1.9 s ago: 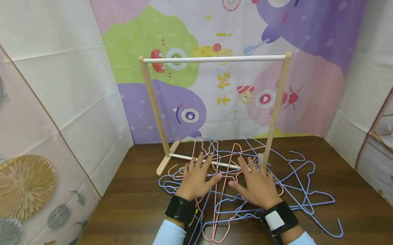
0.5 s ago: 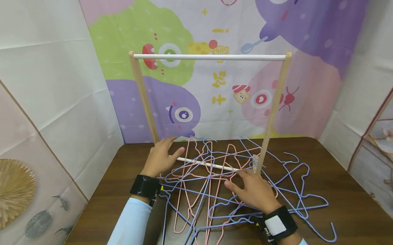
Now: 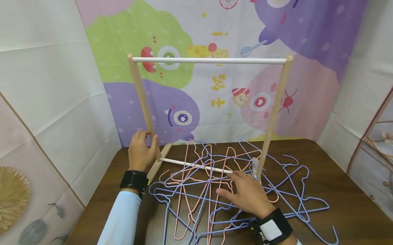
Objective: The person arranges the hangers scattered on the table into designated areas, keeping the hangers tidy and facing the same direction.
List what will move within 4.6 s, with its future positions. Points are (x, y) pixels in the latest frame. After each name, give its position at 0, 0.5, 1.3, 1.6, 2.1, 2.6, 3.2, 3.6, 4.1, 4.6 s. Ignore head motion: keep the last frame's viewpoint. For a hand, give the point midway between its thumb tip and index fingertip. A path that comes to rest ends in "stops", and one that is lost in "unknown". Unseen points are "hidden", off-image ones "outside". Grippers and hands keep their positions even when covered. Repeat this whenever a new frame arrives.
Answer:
blue wire hanger: (198, 193) (198, 193) (198, 193) (198, 193) (196, 189) (196, 189) (198, 185) (201, 181) (208, 180) (215, 177)
left hand: (154, 135) (151, 127) (157, 133) stops
right hand: (219, 178) (211, 181) (188, 194) (171, 212) (167, 224) (167, 222) (178, 206) (187, 196) (199, 184) (209, 173)

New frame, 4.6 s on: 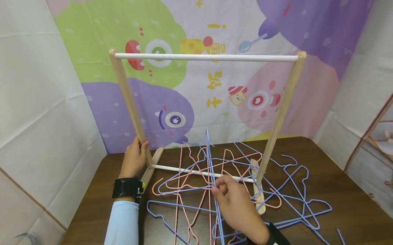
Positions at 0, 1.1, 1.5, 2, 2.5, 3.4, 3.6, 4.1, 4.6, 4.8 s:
blue wire hanger: (213, 182) (247, 138) (267, 124) (275, 127) (278, 131) (278, 122) (281, 129) stops
right hand: (210, 183) (242, 139) (263, 122) (270, 121) (271, 125) (275, 138) (277, 142) (281, 148) (282, 156) (285, 161)

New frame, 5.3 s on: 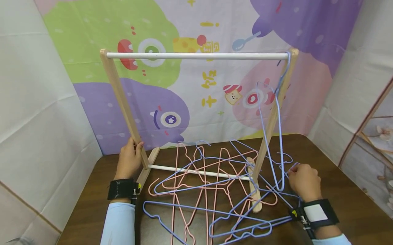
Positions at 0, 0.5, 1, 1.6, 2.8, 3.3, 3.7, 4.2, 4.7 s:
blue wire hanger: (274, 176) (275, 175) (275, 175) (277, 174) (279, 171) (275, 168) (270, 170) (270, 175) (268, 178)
right hand: (283, 169) (290, 177) (290, 180) (285, 179) (283, 174) (277, 171) (271, 173) (267, 176) (263, 179)

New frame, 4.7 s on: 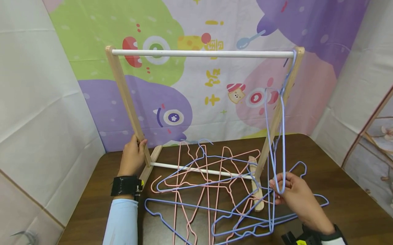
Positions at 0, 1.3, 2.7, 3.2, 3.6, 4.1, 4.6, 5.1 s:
blue wire hanger: (272, 176) (256, 194) (233, 198) (222, 192) (215, 185) (201, 176) (214, 148) (217, 135)
right hand: (265, 178) (246, 198) (217, 192) (203, 189) (196, 178) (187, 168) (197, 149) (208, 139)

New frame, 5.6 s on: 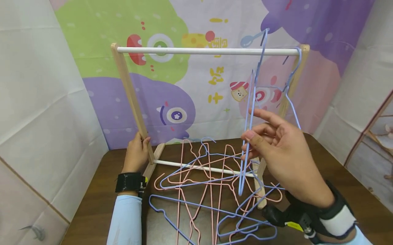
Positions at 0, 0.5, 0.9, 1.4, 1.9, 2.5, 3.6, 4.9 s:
blue wire hanger: (249, 121) (262, 119) (268, 121) (273, 123) (269, 124) (269, 124) (270, 123) (281, 127)
right hand: (241, 121) (260, 117) (267, 119) (272, 122) (273, 123) (275, 120) (274, 121) (287, 129)

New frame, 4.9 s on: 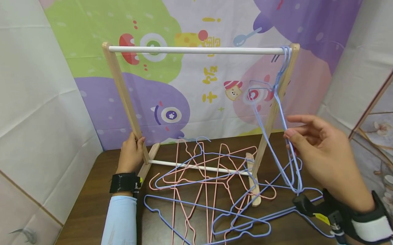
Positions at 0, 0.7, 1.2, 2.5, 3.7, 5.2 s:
right hand: (279, 126) (289, 146) (260, 171) (212, 161) (193, 153) (194, 150)

